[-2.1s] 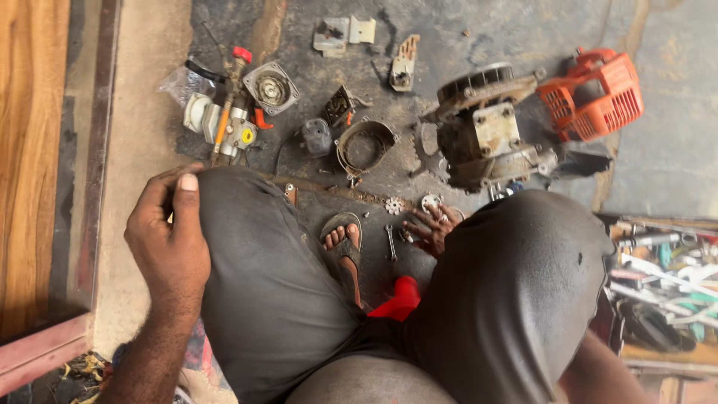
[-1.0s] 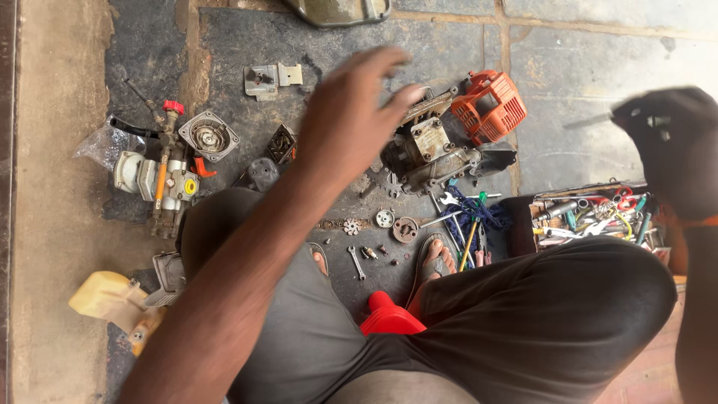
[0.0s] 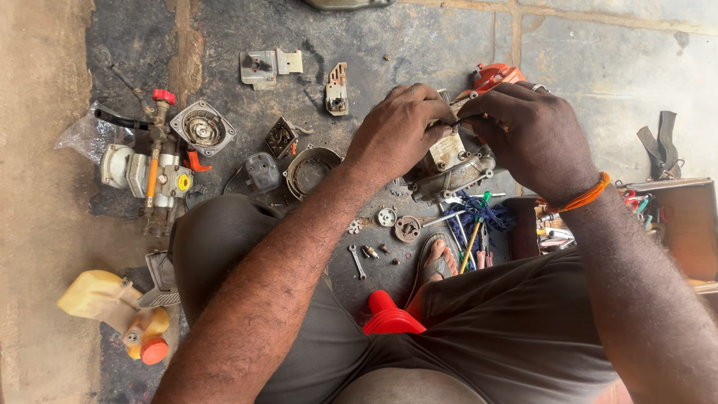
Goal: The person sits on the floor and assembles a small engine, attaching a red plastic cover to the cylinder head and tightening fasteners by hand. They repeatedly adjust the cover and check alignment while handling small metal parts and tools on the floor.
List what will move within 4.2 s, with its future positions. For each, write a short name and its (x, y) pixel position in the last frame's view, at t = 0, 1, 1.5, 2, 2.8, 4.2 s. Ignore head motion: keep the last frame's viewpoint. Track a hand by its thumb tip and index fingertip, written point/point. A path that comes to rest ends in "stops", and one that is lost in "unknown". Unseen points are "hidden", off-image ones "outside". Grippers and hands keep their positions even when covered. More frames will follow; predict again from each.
thin metal hex key: (462, 120) (456, 126) (464, 122) (462, 131) (461, 129) (455, 134)
left hand: (446, 136)/(447, 124) (451, 141)/(444, 125) (451, 142)/(443, 124) (459, 155)/(426, 82) (455, 148)/(414, 94) (458, 150)/(413, 95)
right hand: (464, 129)/(470, 114) (460, 134)/(464, 116) (469, 132)/(486, 107) (468, 142)/(479, 117) (490, 121)/(482, 93) (505, 155)/(461, 125)

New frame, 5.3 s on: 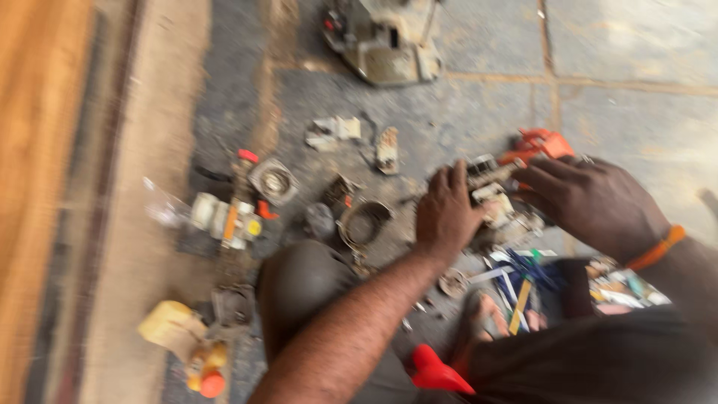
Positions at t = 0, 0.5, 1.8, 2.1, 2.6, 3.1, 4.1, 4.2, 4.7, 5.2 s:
small metal engine block: (494, 204) (480, 200) (493, 206) (492, 209) (497, 206) (496, 207) (490, 206) (489, 206) (490, 208) (495, 206)
right hand: (530, 211)/(516, 181) (488, 190)/(498, 199) (509, 214)/(502, 184) (499, 194)/(516, 188) (507, 187)/(520, 150) (513, 203)/(505, 163) (512, 218)/(499, 184) (521, 213)/(500, 190) (512, 211)/(502, 188) (508, 184)/(531, 189)

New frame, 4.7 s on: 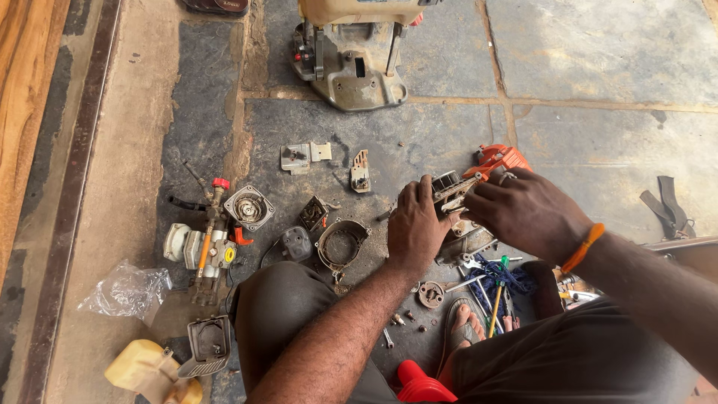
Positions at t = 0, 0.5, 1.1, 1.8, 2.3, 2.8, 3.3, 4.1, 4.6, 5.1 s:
right hand: (479, 219)/(468, 199) (474, 195)/(495, 199) (471, 205)/(481, 191) (488, 223)/(469, 198) (470, 179)/(474, 183) (469, 209)/(475, 189) (458, 210)/(468, 202) (465, 224)/(451, 201) (460, 218)/(453, 200) (476, 221)/(462, 200)

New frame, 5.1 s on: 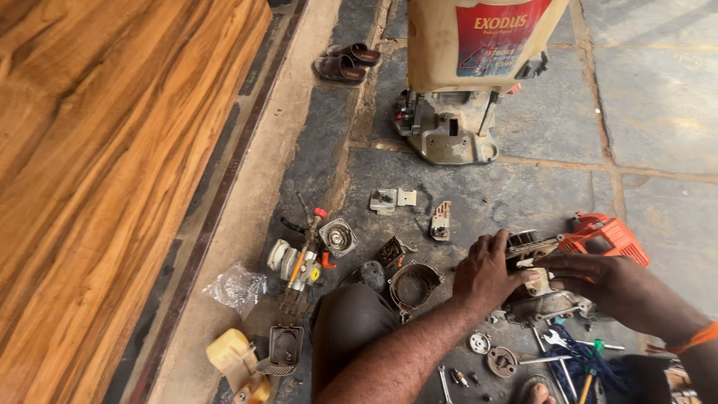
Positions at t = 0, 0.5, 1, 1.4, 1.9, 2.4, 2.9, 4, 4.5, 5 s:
small metal engine block: (537, 279) (527, 280) (534, 281) (531, 280) (519, 282) (528, 279) (522, 283) (532, 280) (539, 279) (534, 282)
left hand: (538, 278)/(500, 229) (533, 280)/(499, 230) (534, 278)/(495, 230) (530, 277)/(493, 230) (522, 275)/(490, 229) (522, 282)/(488, 225) (509, 283)/(484, 226) (534, 279)/(504, 226) (542, 271)/(525, 240) (532, 272)/(524, 242)
right hand: (557, 287)/(543, 263) (531, 253)/(535, 235) (542, 273)/(528, 245) (542, 269)/(530, 242) (523, 266)/(544, 281) (553, 285)/(540, 257) (543, 288)/(527, 263) (531, 265)/(533, 224) (544, 268)/(545, 244) (533, 271)/(553, 264)

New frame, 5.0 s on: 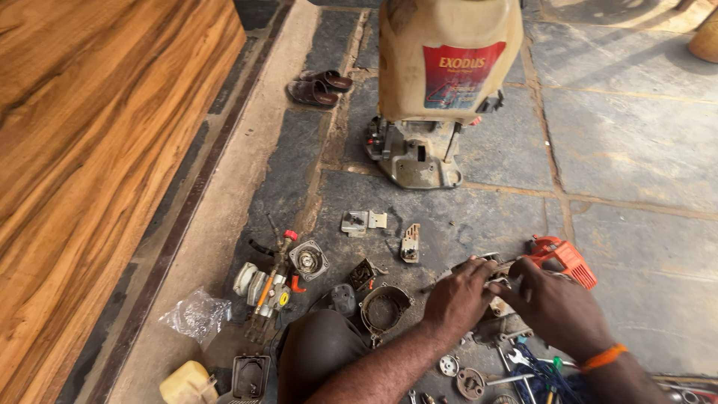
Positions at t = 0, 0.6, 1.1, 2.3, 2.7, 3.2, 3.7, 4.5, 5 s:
small metal engine block: (499, 303) (503, 305) (493, 302) (494, 304) (495, 305) (487, 301) (489, 301) (478, 299) (492, 302)
left hand: (496, 293)/(488, 264) (496, 298)/(483, 265) (489, 294)/(479, 265) (489, 300)/(480, 261) (490, 303)/(470, 253) (484, 297)/(466, 252) (471, 299)/(459, 250) (469, 287)/(453, 254) (472, 287)/(455, 256)
right hand: (498, 292)/(515, 285) (510, 307)/(499, 285) (492, 271)/(507, 283) (490, 296)/(505, 285) (502, 305)/(496, 281) (492, 268)/(505, 284) (504, 295)/(499, 267) (489, 289)/(505, 303) (507, 304)/(503, 281)

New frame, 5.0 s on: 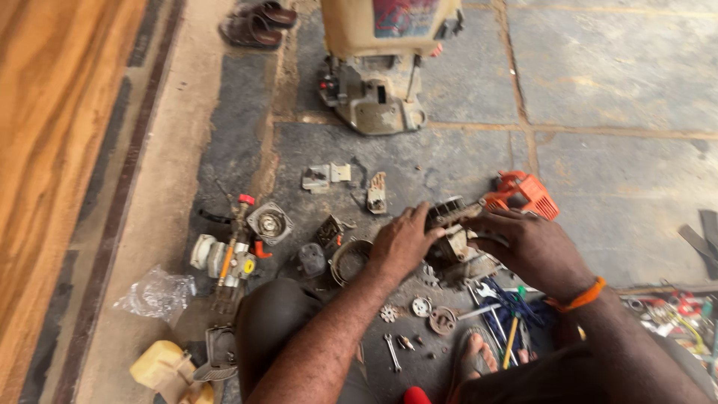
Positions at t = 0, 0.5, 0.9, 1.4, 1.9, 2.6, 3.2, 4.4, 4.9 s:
left hand: (440, 232)/(422, 203) (444, 232)/(423, 204) (450, 229)/(423, 203) (448, 226)/(424, 201) (450, 224)/(420, 194) (449, 217)/(429, 201) (456, 217)/(437, 198) (453, 214)/(437, 196) (458, 212)/(438, 194)
right hand: (472, 246)/(469, 224) (466, 215)/(478, 226) (481, 241)/(475, 202) (472, 234)/(484, 223) (460, 235)/(475, 228) (460, 242)/(466, 228) (476, 240)/(470, 195) (464, 227)/(488, 244) (463, 219)/(476, 255)

